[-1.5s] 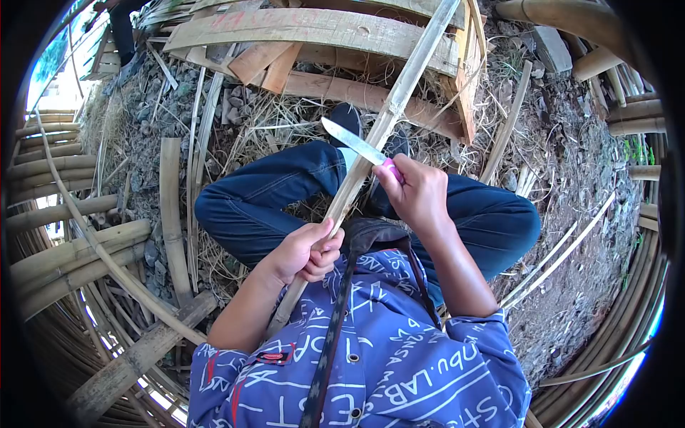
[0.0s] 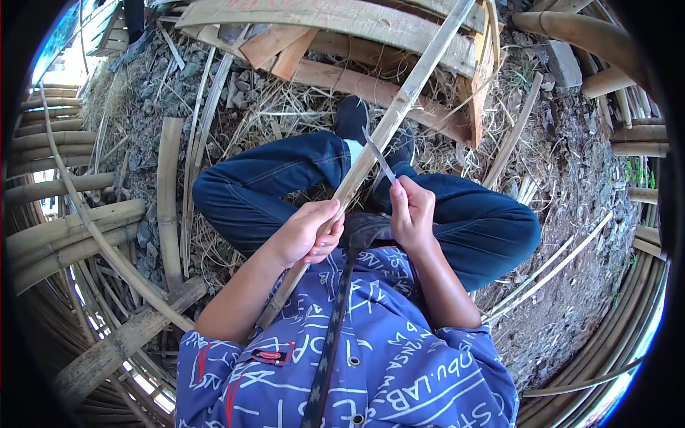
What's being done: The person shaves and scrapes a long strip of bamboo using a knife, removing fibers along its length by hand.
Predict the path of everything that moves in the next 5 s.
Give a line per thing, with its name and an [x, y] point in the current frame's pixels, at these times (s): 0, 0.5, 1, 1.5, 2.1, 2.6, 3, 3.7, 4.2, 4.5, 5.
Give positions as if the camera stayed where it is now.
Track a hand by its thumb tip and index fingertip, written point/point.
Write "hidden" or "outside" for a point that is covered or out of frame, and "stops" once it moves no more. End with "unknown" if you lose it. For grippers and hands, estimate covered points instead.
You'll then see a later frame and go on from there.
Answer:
long pale bamboo strip: [372, 150] [359, 178] [364, 170] [364, 172] [363, 174] [362, 176] [362, 179] [368, 166] [375, 173] [380, 169] [379, 166]
knife with pink handle: [385, 168] [395, 177] [356, 187] [358, 188] [359, 190] [385, 154] [401, 131] [401, 128] [405, 146] [408, 134] [463, 129]
right hand: [392, 178]/[398, 197] [393, 201]/[398, 215] [355, 205]/[383, 212] [356, 205]/[387, 204] [357, 205]/[389, 203] [383, 173]/[410, 179] [397, 149]/[425, 160] [402, 139]/[425, 149] [408, 164]/[419, 176] [408, 153]/[422, 164] [433, 137]/[443, 137]

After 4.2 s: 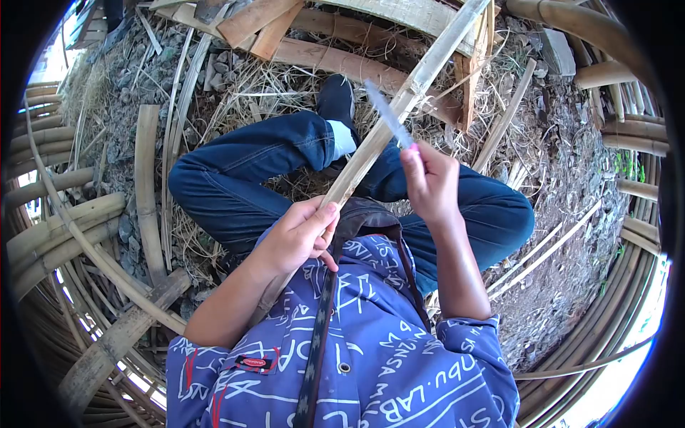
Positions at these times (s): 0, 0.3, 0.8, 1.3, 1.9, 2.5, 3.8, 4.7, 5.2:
long pale bamboo strip: [364, 156] [369, 151] [368, 149] [378, 149] [374, 144] [369, 140] [372, 135] [385, 145] [376, 153]
knife with pink handle: [396, 126] [399, 113] [461, 110] [457, 113] [536, 115] [408, 138] [469, 97] [541, 119] [399, 154]
right hand: [400, 146]/[411, 159] [400, 134]/[414, 146] [428, 117]/[438, 117] [423, 104]/[424, 120] [503, 110]/[507, 129] [417, 139]/[413, 167] [428, 101]/[423, 104] [508, 111]/[507, 121] [405, 169]/[409, 190]

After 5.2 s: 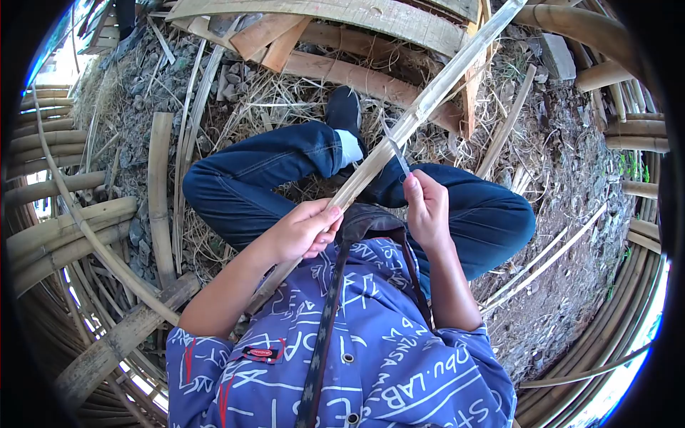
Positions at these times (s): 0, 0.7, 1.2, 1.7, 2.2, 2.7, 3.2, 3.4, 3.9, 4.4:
long pale bamboo strip: [379, 157] [373, 168] [369, 175] [370, 174] [357, 189] [365, 186] [377, 172] [383, 168] [375, 153] [360, 144]
knife with pink handle: [400, 158] [360, 186] [352, 188] [354, 187] [365, 173] [409, 135] [427, 123] [450, 146] [415, 169] [341, 171]
left hand: [338, 203]/[334, 224] [343, 205]/[342, 223] [343, 207]/[348, 216] [344, 207]/[348, 213] [345, 208]/[343, 219] [347, 212]/[345, 222] [346, 207]/[343, 224] [347, 210]/[343, 226] [341, 198]/[340, 217] [337, 184]/[340, 190]
right hand: [406, 172]/[411, 192] [358, 207]/[380, 213] [352, 206]/[377, 210] [353, 205]/[379, 208] [363, 191]/[389, 195] [398, 150]/[414, 160] [422, 142]/[430, 154] [444, 156]/[438, 178] [409, 185]/[411, 201] [348, 189]/[373, 195]

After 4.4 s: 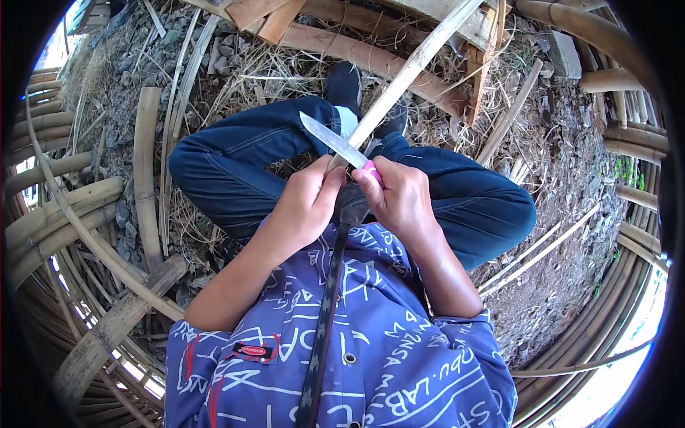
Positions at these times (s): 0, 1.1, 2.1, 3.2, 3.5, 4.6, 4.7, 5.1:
long pale bamboo strip: [369, 122] [359, 146] [350, 155] [351, 148] [353, 149] [357, 154] [356, 155] [349, 169]
knife with pink handle: [347, 151] [385, 104] [367, 116] [400, 135] [388, 139] [333, 167] [334, 166] [368, 129]
left hand: [342, 165]/[344, 171] [345, 178]/[337, 199] [344, 178]/[338, 194] [338, 179]/[328, 200] [344, 184]/[328, 204] [337, 191]/[341, 188] [337, 191]/[341, 188] [340, 190]/[336, 197]
right hand: [354, 171]/[379, 178] [381, 124]/[405, 139] [358, 137]/[387, 144] [404, 155]/[401, 170] [390, 164]/[396, 178] [338, 189]/[373, 193] [338, 188]/[374, 191] [366, 154]/[394, 160]

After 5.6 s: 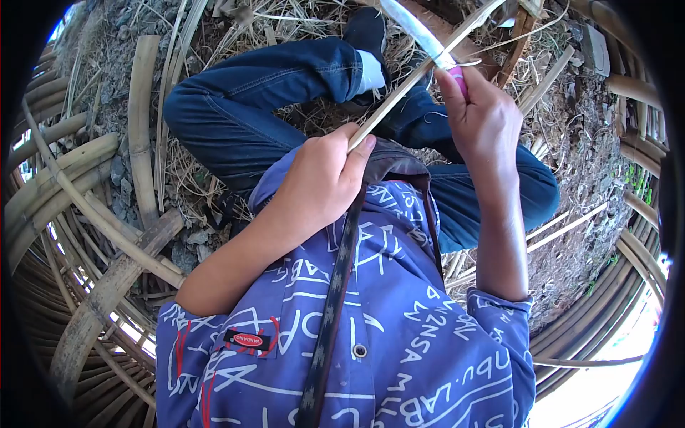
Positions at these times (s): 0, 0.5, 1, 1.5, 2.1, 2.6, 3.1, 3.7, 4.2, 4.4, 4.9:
long pale bamboo strip: [392, 101] [406, 89] [409, 84] [409, 83] [409, 82] [402, 85] [412, 68] [400, 80] [390, 86] [387, 89] [379, 99]
knife with pink handle: [435, 48] [470, 25] [470, 21] [514, 26] [535, 23] [612, 69] [544, 78] [544, 95] [484, 97] [477, 99] [402, 102]
left hand: [370, 135]/[361, 150] [371, 136]/[359, 154] [374, 134]/[361, 151] [371, 135]/[359, 154] [370, 135]/[358, 153] [363, 137]/[347, 162] [364, 118]/[349, 151] [352, 124]/[351, 158] [346, 118]/[368, 131] [346, 118]/[356, 151] [346, 139]/[355, 167]
right hand: [431, 72]/[462, 92] [469, 43]/[487, 60] [469, 40]/[487, 62] [522, 37]/[500, 68] [486, 18]/[489, 22] [580, 47]/[576, 64] [518, 85]/[522, 96] [542, 108]/[524, 127] [487, 109]/[462, 136] [482, 112]/[458, 144] [408, 130]/[410, 157]

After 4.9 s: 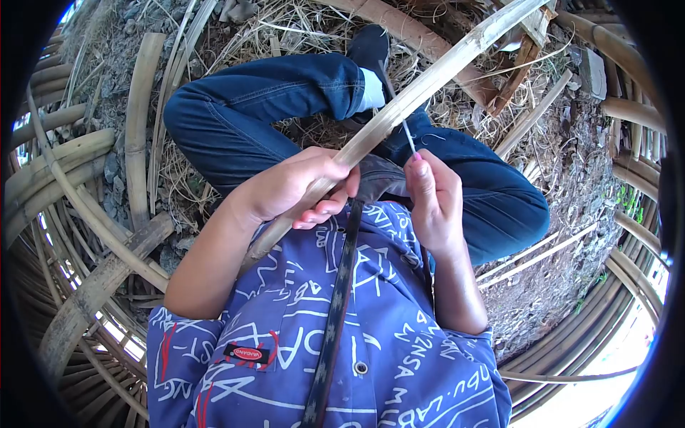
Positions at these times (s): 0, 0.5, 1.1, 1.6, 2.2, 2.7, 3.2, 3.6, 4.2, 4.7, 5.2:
long pale bamboo strip: [383, 122] [368, 132] [380, 138] [385, 131] [374, 143] [379, 129] [381, 131] [383, 131] [369, 141] stops
knife with pink handle: [406, 126] [371, 139] [349, 156] [369, 134] [528, 122] [418, 125] [366, 146] [366, 144] [382, 115] [482, 112] [419, 132]
left hand: [348, 160]/[355, 188] [324, 172]/[332, 199] [344, 187]/[342, 200] [351, 221]/[333, 203] [348, 223]/[325, 206] [375, 199]/[342, 194] [373, 209]/[374, 191] [367, 211]/[349, 194] [365, 210]/[341, 192] [369, 208]/[349, 195] [347, 171]/[343, 204]
right hand: [410, 155]/[408, 181] [373, 170]/[385, 187] [351, 182]/[383, 185] [365, 158]/[400, 166] [522, 128]/[506, 144] [417, 152]/[424, 172] [369, 169]/[399, 183] [363, 167]/[396, 178] [394, 130]/[418, 143] [487, 126]/[461, 153] [415, 161]/[411, 185]

